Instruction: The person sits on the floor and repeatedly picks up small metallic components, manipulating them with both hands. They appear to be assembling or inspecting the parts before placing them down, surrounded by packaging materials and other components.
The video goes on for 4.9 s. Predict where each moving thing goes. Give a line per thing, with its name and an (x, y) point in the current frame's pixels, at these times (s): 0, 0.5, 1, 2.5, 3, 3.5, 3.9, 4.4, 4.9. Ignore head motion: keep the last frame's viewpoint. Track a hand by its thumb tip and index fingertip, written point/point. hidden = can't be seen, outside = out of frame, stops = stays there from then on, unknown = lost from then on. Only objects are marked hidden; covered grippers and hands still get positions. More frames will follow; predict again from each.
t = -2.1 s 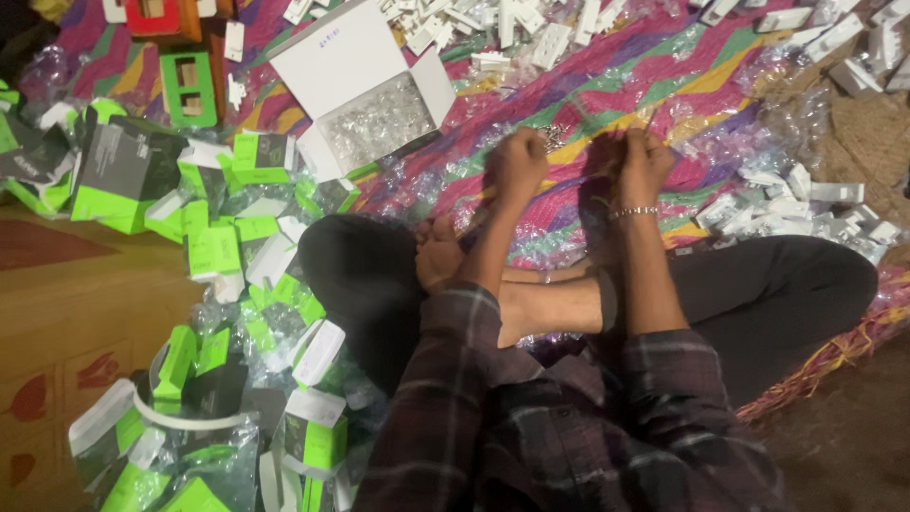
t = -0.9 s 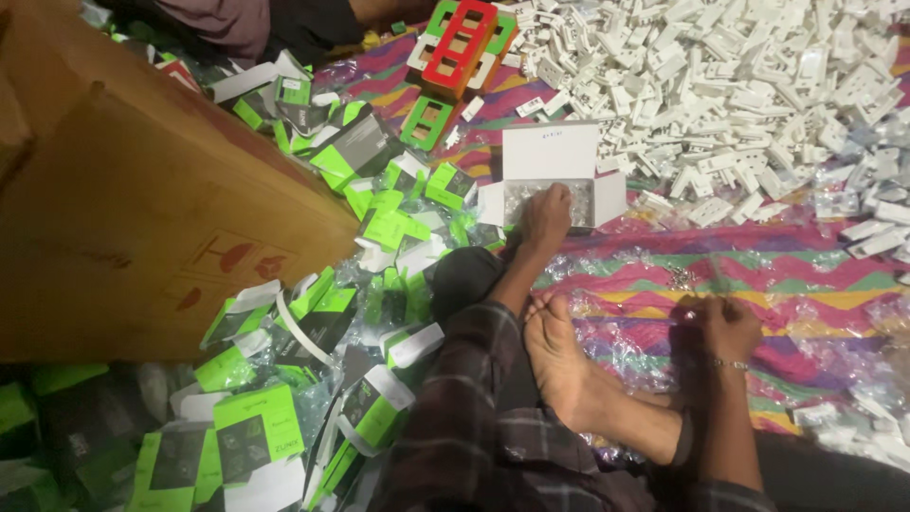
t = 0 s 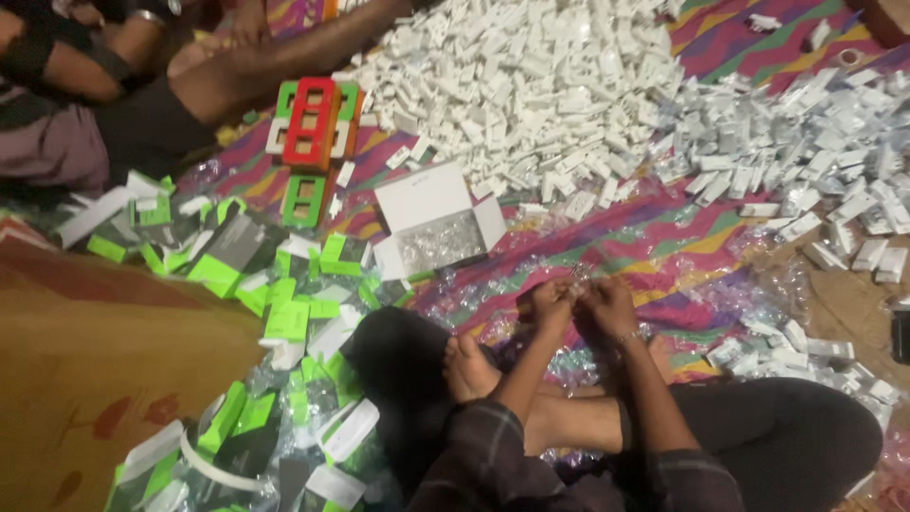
thin metal blade: hidden hidden hidden hidden hidden (623, 274) (612, 279) (597, 287) (611, 282)
small clear screw packet: (577, 286) (599, 279) (608, 280) (594, 284) (592, 285) (603, 284) (596, 288) (587, 278) (598, 278)
left hand: (580, 280)/(578, 272) (602, 269)/(602, 261) (610, 269)/(608, 266) (593, 279)/(597, 269) (593, 280)/(595, 268) (603, 281)/(604, 292) (599, 291)/(599, 290) (585, 272)/(589, 267) (600, 265)/(596, 258)
right hand: (578, 287)/(584, 283) (598, 280)/(600, 279) (608, 278)/(610, 276) (601, 288)/(596, 297) (598, 288)/(595, 293) (608, 286)/(608, 285) (602, 292)/(601, 288) (602, 296)/(600, 286) (613, 285)/(616, 280)

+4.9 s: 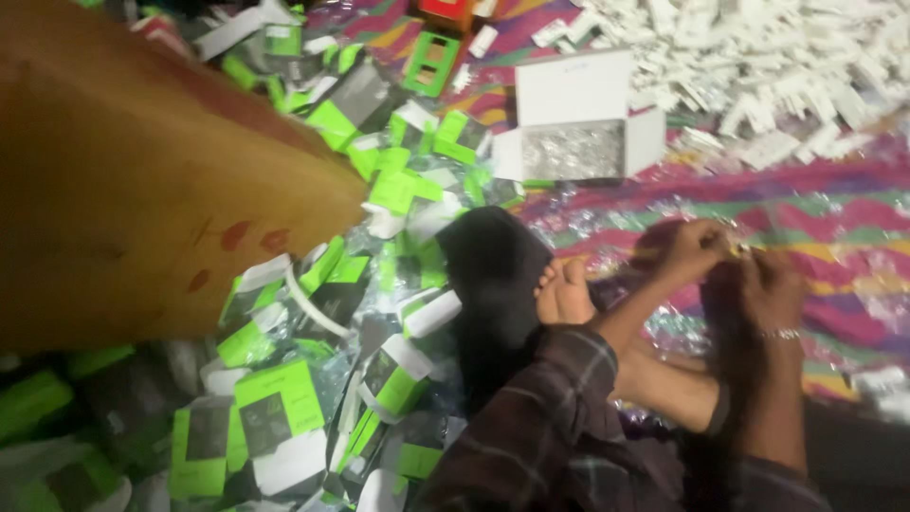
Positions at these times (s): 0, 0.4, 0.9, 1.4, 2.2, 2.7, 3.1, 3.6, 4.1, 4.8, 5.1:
thin metal blade: (744, 250) (735, 246) (713, 249) (691, 253) (821, 238) hidden hidden hidden hidden hidden hidden
small clear screw packet: (732, 242) (727, 240) (708, 243) (690, 246) (725, 275) (726, 239) (740, 252) (738, 258) (728, 255) (714, 251) (706, 245)
left hand: (746, 229)/(743, 219) (744, 223)/(745, 221) (714, 231)/(718, 224) (691, 244)/(695, 238) (712, 275)/(728, 269) (725, 244)/(733, 232) (740, 243)/(742, 238) (742, 262)/(740, 263) (782, 282)/(796, 282) (715, 254)/(713, 253) (698, 299)/(686, 299)
right hand: (746, 254)/(751, 249) (735, 255)/(736, 243) (714, 254)/(716, 261) (693, 262)/(689, 262) (800, 238)/(796, 243) (732, 237)/(723, 233) (744, 241)/(748, 240) (751, 244)/(752, 245) (824, 229)/(802, 236) (722, 246)/(719, 247) (829, 254)/(810, 258)

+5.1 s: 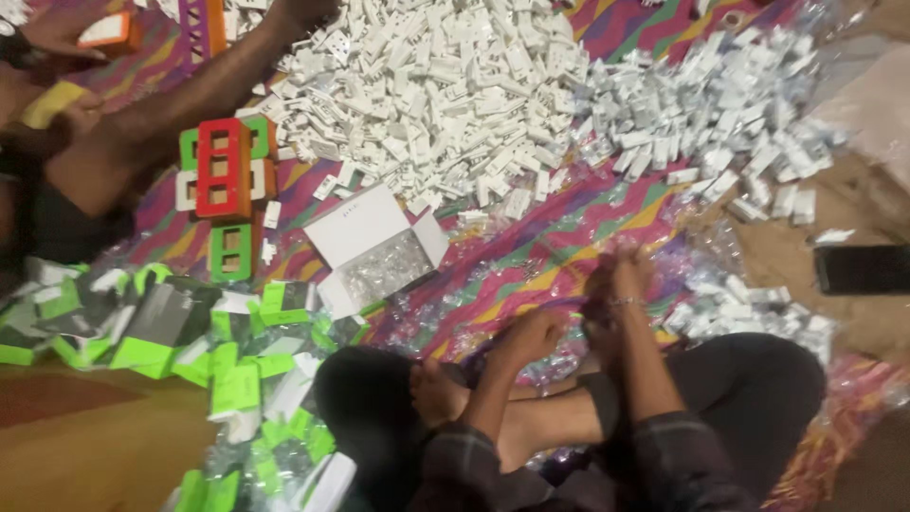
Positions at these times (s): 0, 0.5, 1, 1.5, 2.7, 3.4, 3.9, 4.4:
thin metal blade: hidden (614, 253) (608, 254) (606, 252) (603, 282) (576, 292) stops
small clear screw packet: (538, 276) (524, 274) (520, 270) (522, 272) hidden hidden hidden hidden
small clear screw packet: hidden hidden hidden hidden hidden (395, 236) (573, 288) (567, 297)
left hand: (559, 319)/(553, 324) (530, 269)/(525, 271) (522, 263)/(518, 254) (520, 266)/(518, 265) (419, 232)/(414, 229) (402, 230)/(395, 226) (574, 278)/(578, 280) (567, 296)/(568, 302)
right hand: (612, 242)/(604, 250) (598, 253)/(595, 267) (594, 257)/(586, 266) (590, 256)/(582, 266) (595, 289)/(596, 278) (576, 302)/(577, 289) (579, 292)/(580, 284) (571, 294)/(573, 295)

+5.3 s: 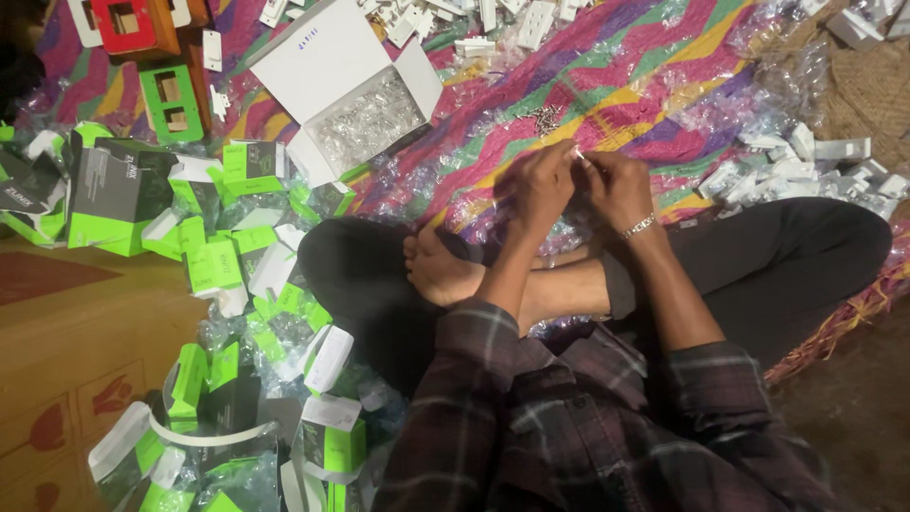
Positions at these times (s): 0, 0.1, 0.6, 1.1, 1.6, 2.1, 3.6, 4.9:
thin metal blade: (580, 156) (586, 152) (615, 131) (643, 110) (645, 111) (647, 113) hidden hidden
small clear screw packet: (574, 152) (578, 150) (598, 138) (617, 133) (579, 128) (540, 123) (522, 113) hidden
left hand: (568, 152)/(572, 140) (580, 164)/(587, 155) (603, 131)/(603, 117) (619, 134)/(613, 142) (576, 118)/(573, 109) (538, 119)/(534, 121) (522, 102)/(522, 110) (483, 119)/(477, 115)
right hand: (589, 163)/(588, 154) (606, 150)/(605, 142) (604, 145)/(609, 143) (622, 128)/(622, 135) (655, 102)/(653, 97) (627, 118)/(619, 137) (570, 141)/(577, 140) (569, 148)/(569, 142)

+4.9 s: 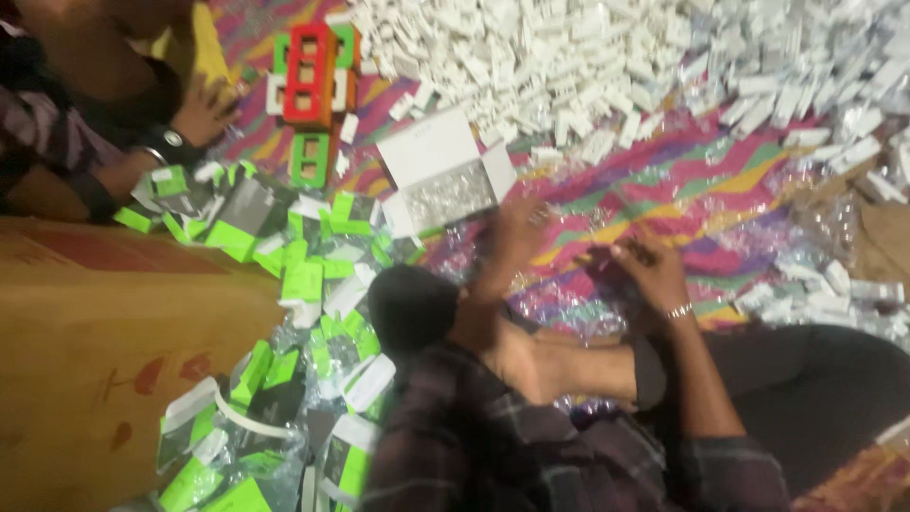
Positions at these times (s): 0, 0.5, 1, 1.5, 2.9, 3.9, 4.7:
small clear screw packet: (542, 213) (613, 257) (640, 248) (631, 244) (612, 242) (601, 246) (631, 256)
left hand: (544, 214)/(539, 210) (622, 257)/(624, 251) (637, 244)/(638, 245) (629, 233)/(633, 243) (616, 236)/(618, 235) (614, 251)/(618, 245) (629, 264)/(627, 273)
right hand: (618, 252)/(619, 248) (619, 257)/(620, 262) (646, 234)/(651, 248) (636, 241)/(636, 250) (623, 255)/(624, 249) (610, 252)/(601, 240) (642, 234)/(632, 245)

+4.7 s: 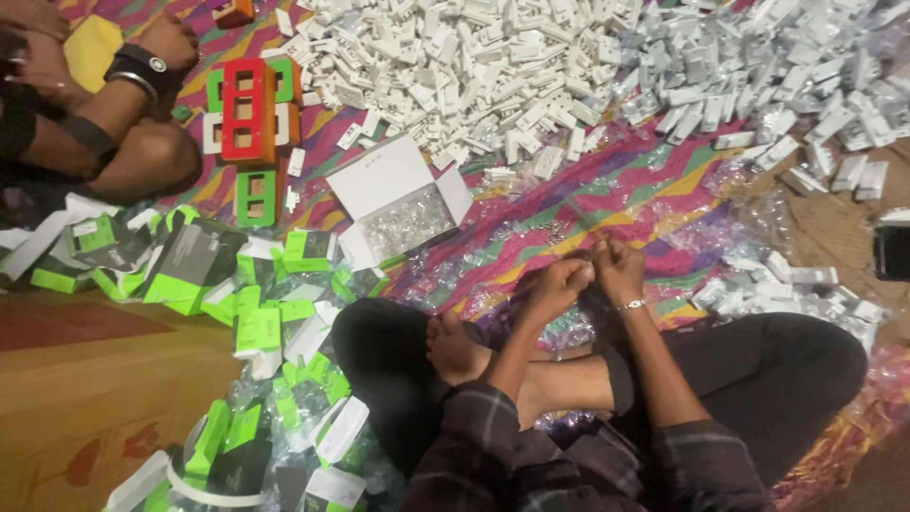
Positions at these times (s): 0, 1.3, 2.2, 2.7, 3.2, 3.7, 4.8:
thin metal blade: hidden hidden hidden hidden (570, 261) hidden (678, 231)
small clear screw packet: (591, 262) (596, 339) (570, 256) (560, 252) (561, 252) (581, 256) hidden
left hand: (590, 270)/(590, 278) (590, 333)/(585, 329) (567, 254)/(572, 247) (565, 250)/(568, 248) (563, 249)/(563, 248) (581, 263)/(581, 257) (615, 286)/(613, 290)
right hand: (599, 240)/(591, 251) (647, 236)/(668, 222) (578, 258)/(573, 257) (587, 252)/(589, 243) (575, 266)/(573, 259) (605, 237)/(598, 229) (645, 219)/(639, 236)

